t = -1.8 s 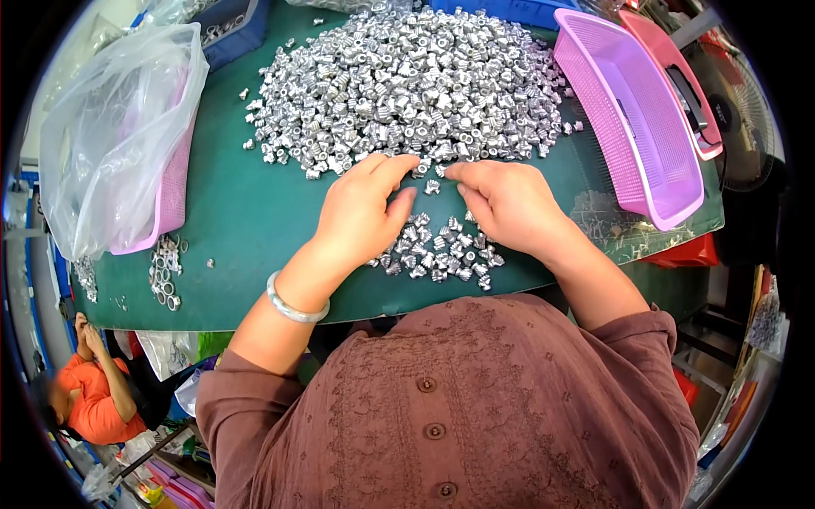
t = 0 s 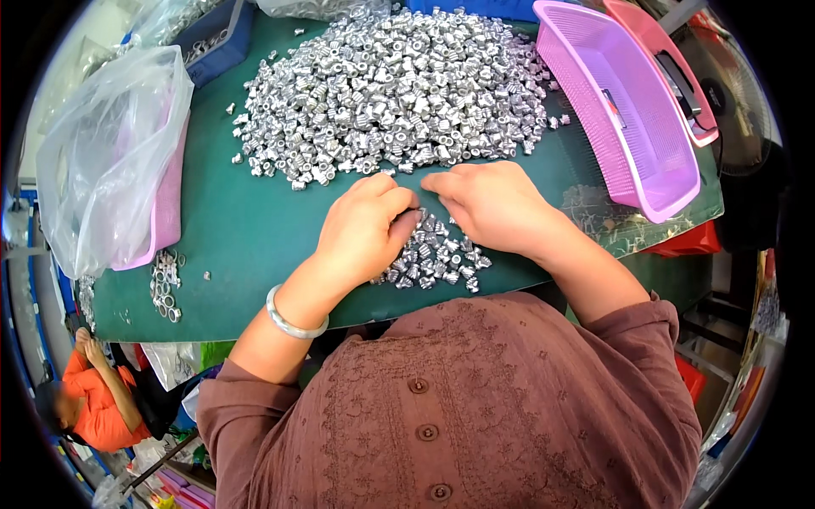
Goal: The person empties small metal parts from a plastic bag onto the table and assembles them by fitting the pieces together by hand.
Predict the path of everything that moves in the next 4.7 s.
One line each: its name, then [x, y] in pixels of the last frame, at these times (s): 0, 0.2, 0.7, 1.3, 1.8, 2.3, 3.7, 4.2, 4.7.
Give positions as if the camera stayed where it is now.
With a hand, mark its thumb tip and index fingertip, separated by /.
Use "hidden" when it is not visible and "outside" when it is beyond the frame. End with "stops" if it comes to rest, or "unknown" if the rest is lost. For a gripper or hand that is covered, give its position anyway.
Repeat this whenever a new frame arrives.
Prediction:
handful of silver metal parts: [430, 255] [430, 255] [430, 255] [430, 255] [430, 255] [437, 245] [416, 222] [412, 201] [405, 182]
left hand: [411, 214]/[415, 201] [410, 216]/[404, 209] [385, 193]/[387, 173] [399, 202]/[400, 184] [412, 212]/[417, 191] [421, 217]/[428, 184] [421, 247]/[410, 190] [405, 216]/[402, 189] [401, 196]/[393, 174]
right hand: [449, 200]/[430, 185] [439, 198]/[423, 184] [441, 186]/[430, 169] [448, 206]/[431, 192] [470, 186]/[458, 177] [469, 237]/[463, 200] [430, 239]/[414, 207] [422, 216]/[411, 189] [411, 195]/[403, 167]

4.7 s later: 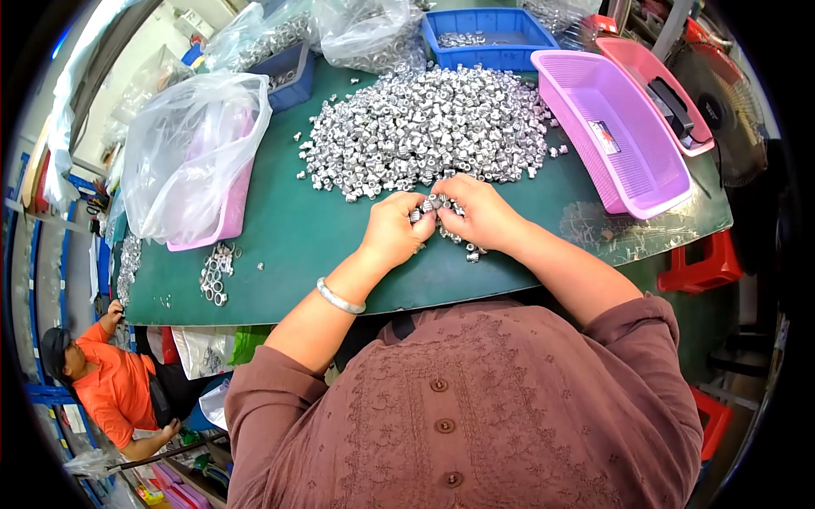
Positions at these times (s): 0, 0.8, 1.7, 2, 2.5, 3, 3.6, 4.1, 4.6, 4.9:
handful of silver metal parts: [434, 207] [315, 135] hidden hidden hidden hidden hidden hidden hidden hidden
small handful of silver metal parts: [469, 248] [469, 248] [469, 248] [469, 248] [447, 219] [400, 235] [401, 248] [382, 253] [316, 234] [161, 148]
clear plastic bag: [194, 155] [194, 155] [179, 166] [182, 154] stops
silver metal fitting: hidden hidden hidden hidden hidden hidden [406, 186] [411, 192] [406, 196] [426, 217]
left hand: [430, 215]/[424, 198] [326, 145]/[329, 150] [195, 186]/[195, 181] [189, 198]/[179, 174] [420, 242]/[414, 232] [394, 213]/[407, 215] [384, 217]/[405, 217] [368, 225]/[388, 227] [302, 206]/[316, 200] [157, 122]/[168, 114]
right hand: [437, 212]/[431, 190] [325, 143]/[323, 129] [194, 147]/[198, 130] [425, 228]/[416, 181] [438, 249]/[438, 225] [439, 231]/[438, 216] [412, 197]/[405, 183] [418, 182]/[416, 182] [415, 198]/[412, 192] [433, 214]/[429, 213]

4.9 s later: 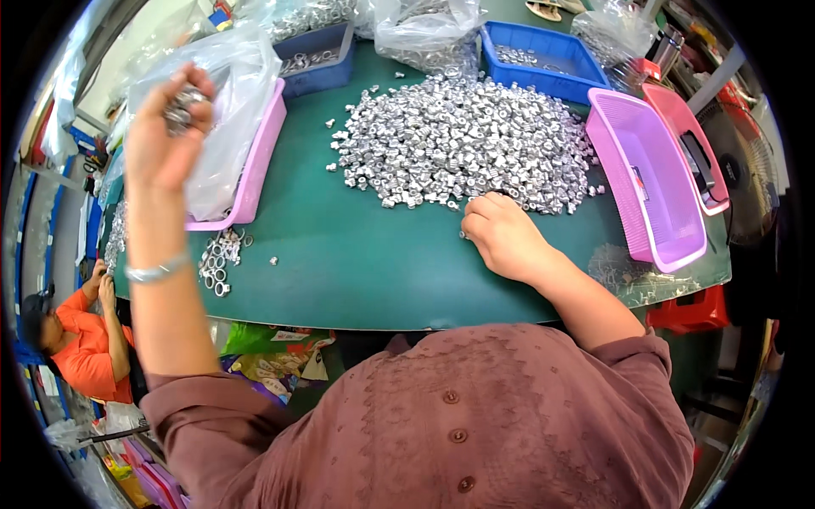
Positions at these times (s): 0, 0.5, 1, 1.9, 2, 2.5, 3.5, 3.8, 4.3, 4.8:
silver metal fitting: [463, 234] [470, 229] [489, 223] hidden hidden hidden hidden hidden hidden hidden
cluster of silver metal parts: hidden hidden hidden hidden hidden hidden [481, 267] [485, 275] [485, 275] [493, 280]
left hand: [183, 77]/[198, 70] [216, 142]/[212, 147] [309, 111]/[308, 94] [443, 209]/[447, 193] [448, 216]/[454, 189] [466, 238]/[464, 190] [455, 296]/[463, 275] [455, 296]/[461, 277] [457, 298]/[463, 272] [479, 293]/[483, 263]
right hand: [471, 233]/[467, 231] [478, 229]/[476, 227] [495, 226]/[489, 221] [507, 219]/[496, 195] [501, 224]/[491, 196] [490, 231]/[492, 191] [518, 282]/[513, 270] [528, 276]/[527, 263] [513, 276]/[514, 261] [532, 273]/[533, 260]

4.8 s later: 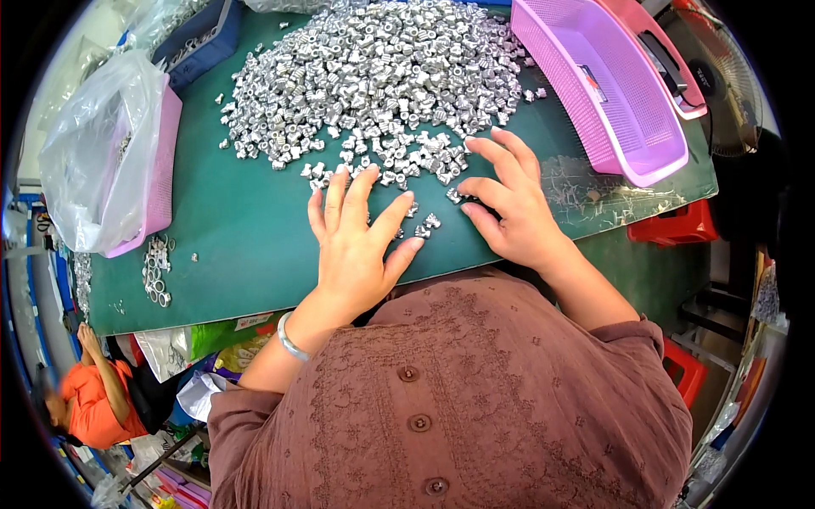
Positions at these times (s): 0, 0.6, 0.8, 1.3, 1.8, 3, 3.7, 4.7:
cluster of silver metal parts: [422, 223] [432, 222] [442, 216] [455, 210] [471, 210] [464, 225] [456, 218] [458, 217]
left hand: [410, 241]/[404, 205] [419, 241]/[420, 204] [429, 245]/[437, 208] [444, 246]/[452, 202] [455, 251]/[466, 211] [447, 253]/[461, 215] [446, 250]/[455, 217] [444, 246]/[438, 195]
right hand: [470, 206]/[466, 190] [487, 201]/[484, 192] [488, 202]/[485, 193] [483, 208]/[475, 183] [481, 210]/[470, 188] [483, 179]/[468, 166] [475, 198]/[457, 187] [466, 191]/[443, 182]

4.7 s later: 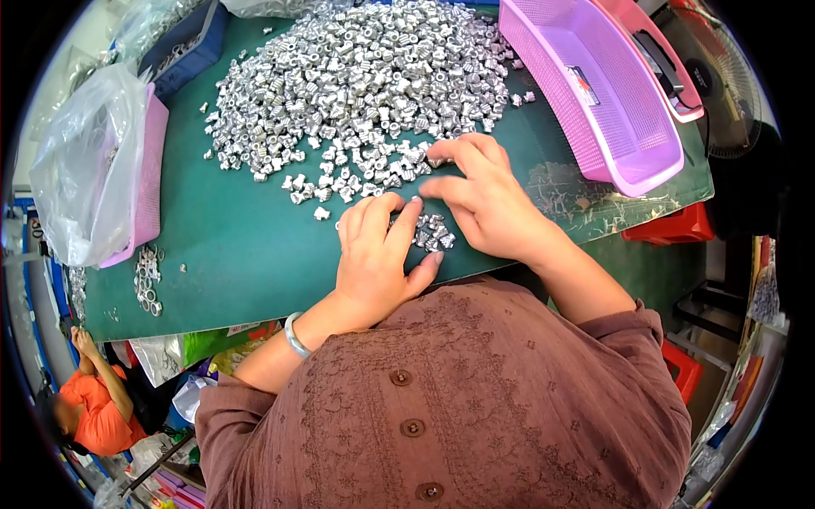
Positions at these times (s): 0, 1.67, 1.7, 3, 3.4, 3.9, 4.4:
silver metal fitting: hidden [423, 191] [423, 192] [436, 198] stops
right hand: [449, 200]/[425, 192] [441, 196]/[433, 186] [442, 198]/[434, 189] [450, 195]/[450, 192] [449, 202]/[447, 197] [448, 205]/[441, 194] [449, 207]/[448, 198]

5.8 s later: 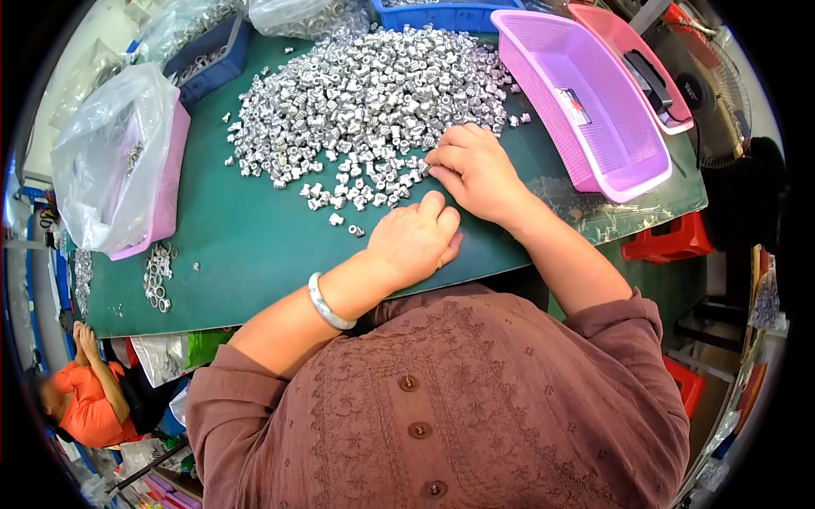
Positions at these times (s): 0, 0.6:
silver metal fitting: [425, 167] [456, 168]
left hand: [457, 238]/[444, 225] [448, 220]/[438, 211]
right hand: [434, 171]/[431, 160] [464, 171]/[458, 165]

